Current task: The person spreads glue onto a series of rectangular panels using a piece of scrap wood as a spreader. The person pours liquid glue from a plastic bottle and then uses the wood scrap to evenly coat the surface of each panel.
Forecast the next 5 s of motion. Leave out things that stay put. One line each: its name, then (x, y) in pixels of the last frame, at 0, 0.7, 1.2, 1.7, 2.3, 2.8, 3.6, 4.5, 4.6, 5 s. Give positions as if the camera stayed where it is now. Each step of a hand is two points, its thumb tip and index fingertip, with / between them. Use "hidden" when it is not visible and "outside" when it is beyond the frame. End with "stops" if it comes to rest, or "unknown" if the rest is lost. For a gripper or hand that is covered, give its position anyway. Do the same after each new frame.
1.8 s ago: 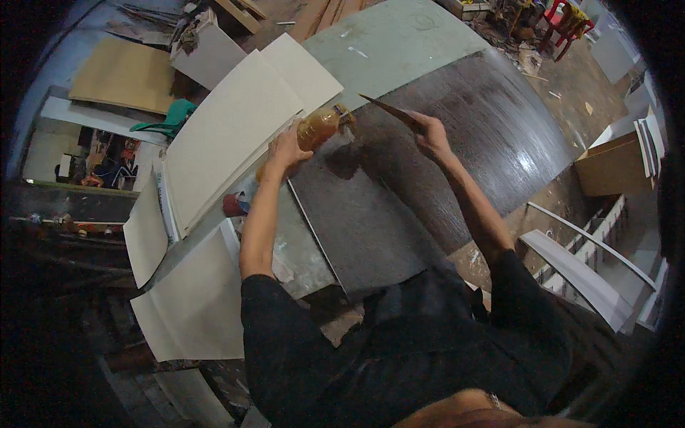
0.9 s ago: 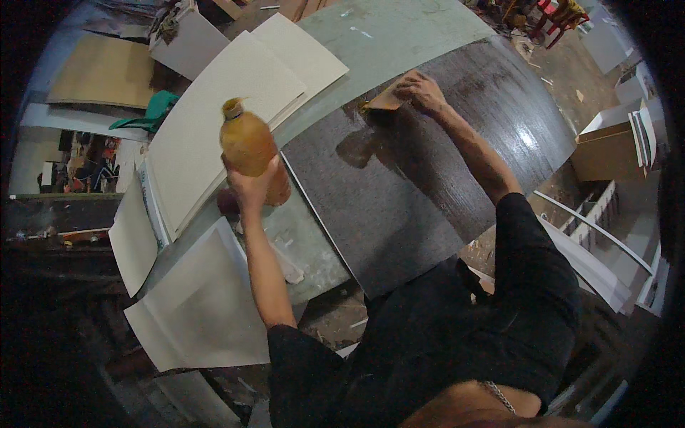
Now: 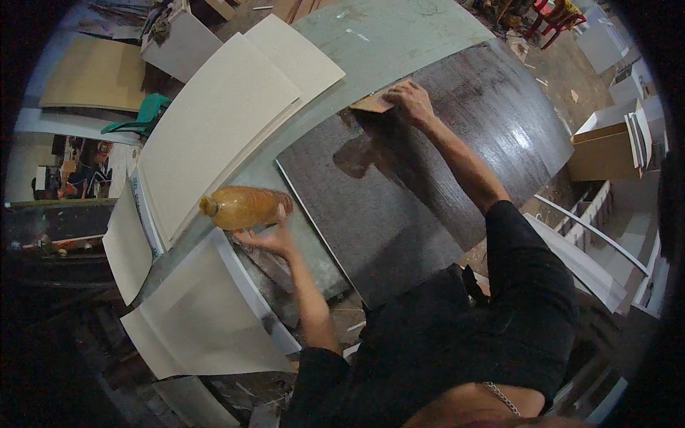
flat wood scrap spreader: (376, 102) (363, 161) (365, 105) (384, 149) (451, 247) (441, 229) (339, 157) (364, 164) (376, 182) (427, 259)
left hand: (281, 208)/(237, 226) (352, 237)/(312, 230) (352, 237)/(314, 228) (349, 237)/(311, 228) (342, 230)/(305, 222) (343, 229)/(306, 223) (356, 233)/(314, 228) (350, 230)/(312, 226) (350, 229)/(312, 224) (343, 222)/(306, 218)
right hand: (395, 103)/(386, 94) (390, 166)/(373, 157) (393, 106)/(382, 100) (402, 147)/(392, 143) (469, 251)/(459, 243) (463, 236)/(451, 223) (360, 158)/(346, 149) (381, 164)/(373, 158) (394, 181)/(386, 175) (448, 263)/(435, 254)

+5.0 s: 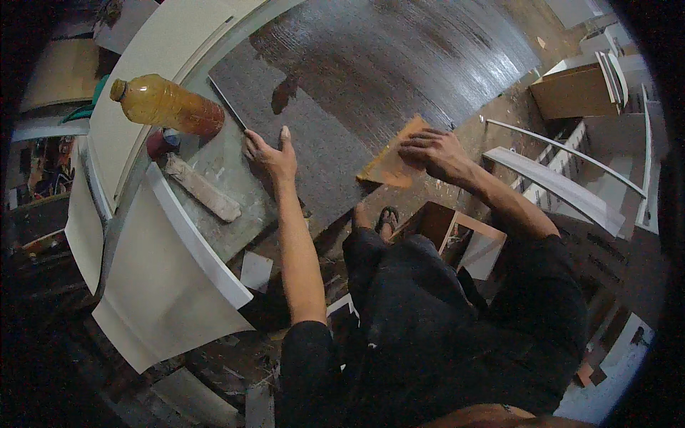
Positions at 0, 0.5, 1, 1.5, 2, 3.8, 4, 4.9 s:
flat wood scrap spreader: (394, 157) (392, 150) (255, 50) (268, 86) (257, 57) (266, 65) (234, 63) (231, 92)
left hand: (287, 128)/(245, 130) (287, 130)/(246, 132) (301, 135)/(260, 135) (299, 137)/(260, 136) (295, 134)/(258, 129) (327, 204)/(300, 197) (320, 186)/(287, 177) (189, 94)/(152, 112)
right hand: (421, 160)/(402, 149) (427, 154)/(406, 142) (276, 46)/(262, 41) (288, 80)/(273, 70) (282, 47)/(276, 46) (292, 59)/(277, 52) (249, 61)/(240, 55) (252, 84)/(251, 81)

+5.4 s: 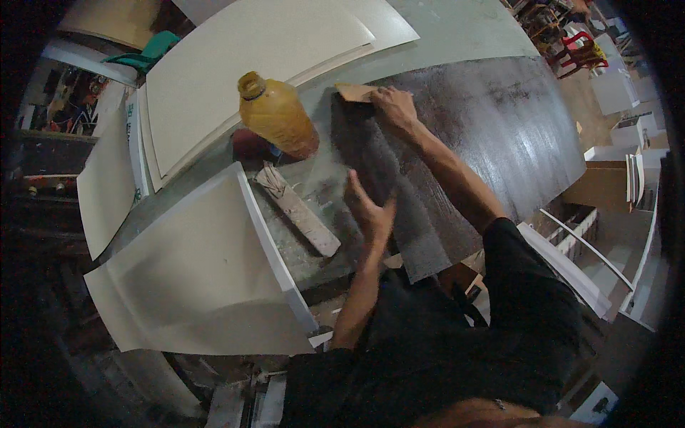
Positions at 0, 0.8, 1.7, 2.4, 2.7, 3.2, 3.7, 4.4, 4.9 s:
plastic bottle of amber glue: (278, 118) (278, 118) (278, 118) (278, 118) (278, 118) (278, 118) (278, 118) (278, 118) (294, 103)
flat wood scrap spreader: (358, 93) (356, 100) (346, 108) (359, 88) (352, 124) (387, 185) (417, 247) (433, 222) (485, 186)
left hand: (390, 186)/(336, 175) (406, 197)/(367, 181) (407, 198)/(365, 180) (406, 197)/(355, 186) (406, 196)/(354, 187) (403, 258)/(363, 253) (393, 286)/(385, 277) (387, 248)/(374, 242) (316, 101)/(274, 69)
right hand: (373, 104)/(370, 97) (375, 104)/(364, 91) (362, 112)/(357, 104) (388, 92)/(380, 85) (379, 119)/(372, 117) (414, 185)/(400, 182) (441, 251)/(429, 244) (463, 231)/(451, 219) (487, 209)/(487, 196)

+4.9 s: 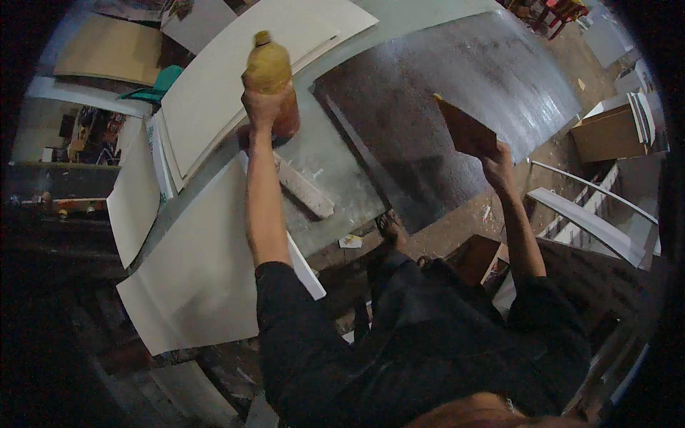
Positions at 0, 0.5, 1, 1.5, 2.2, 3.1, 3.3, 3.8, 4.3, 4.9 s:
plastic bottle of amber glue: (272, 88) (262, 118) (270, 105) (277, 107) (297, 102) (263, 87) (257, 73) (254, 81) (265, 97) (265, 97)
flat wood scrap spreader: (467, 129) (467, 115) (466, 119) (471, 123) (417, 84) (358, 32) (360, 72) (385, 113) (341, 89) (361, 144)
left hand: (291, 85)/(254, 67) (278, 116)/(283, 90) (294, 92)/(295, 85) (296, 99)/(300, 85) (298, 120)/(298, 81) (276, 99)/(257, 61) (273, 84)/(250, 50) (275, 75)/(233, 71) (311, 126)/(277, 128) (387, 178)/(373, 177)
right hand: (475, 151)/(471, 139) (473, 142)/(468, 128) (472, 143)/(467, 130) (476, 147)/(472, 137) (435, 106)/(428, 87) (396, 46)/(375, 32) (385, 65)/(370, 59) (400, 114)/(387, 110) (360, 88)/(358, 88) (373, 137)/(365, 138)

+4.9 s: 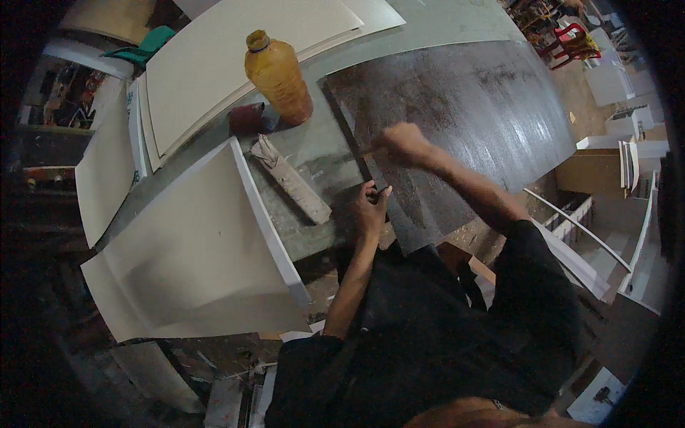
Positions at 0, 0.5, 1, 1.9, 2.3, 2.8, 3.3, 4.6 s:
flat wood scrap spreader: (374, 149) (342, 102) (353, 98) (388, 175) (410, 219) (436, 275) (404, 168) (372, 206)
left hand: (392, 187)/(375, 183) (392, 189)/(376, 189) (395, 188)/(377, 188) (383, 224)/(372, 218) (366, 181)/(360, 179) (375, 176)/(368, 175) (380, 206)/(374, 205) (405, 240)/(403, 241)
right hand: (388, 145)/(378, 143) (367, 96)/(357, 94) (379, 96)/(370, 91) (412, 175)/(400, 171) (431, 224)/(420, 217) (461, 269)/(447, 264) (432, 176)/(419, 164) (399, 216)/(387, 207)

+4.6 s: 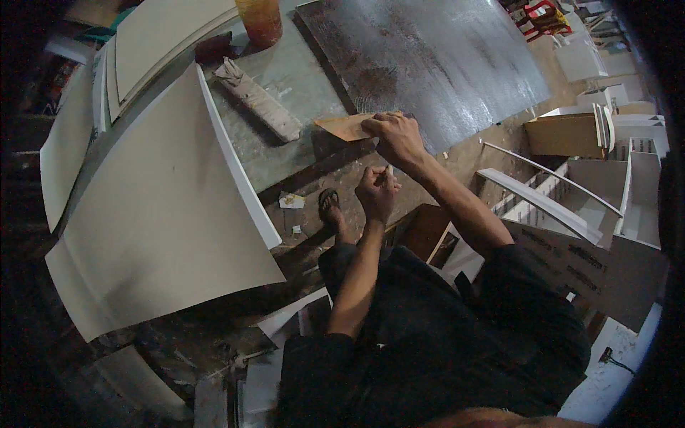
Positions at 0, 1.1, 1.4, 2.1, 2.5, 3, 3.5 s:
flat wood scrap spreader: (349, 126) (445, 184) (349, 86) (345, 59) (383, 111) (442, 182) (403, 85)
left hand: (390, 168)/(386, 171) (335, 188)/(338, 185) (385, 163)/(381, 168) (394, 170)/(388, 177) (390, 173)/(388, 178) (355, 187)/(357, 181) (389, 170)/(386, 175)
right hand: (380, 136)/(366, 126) (450, 192)/(436, 180) (383, 85)/(364, 75) (378, 56)/(365, 52) (413, 104)/(394, 102) (460, 183)/(446, 179) (430, 96)/(418, 84)

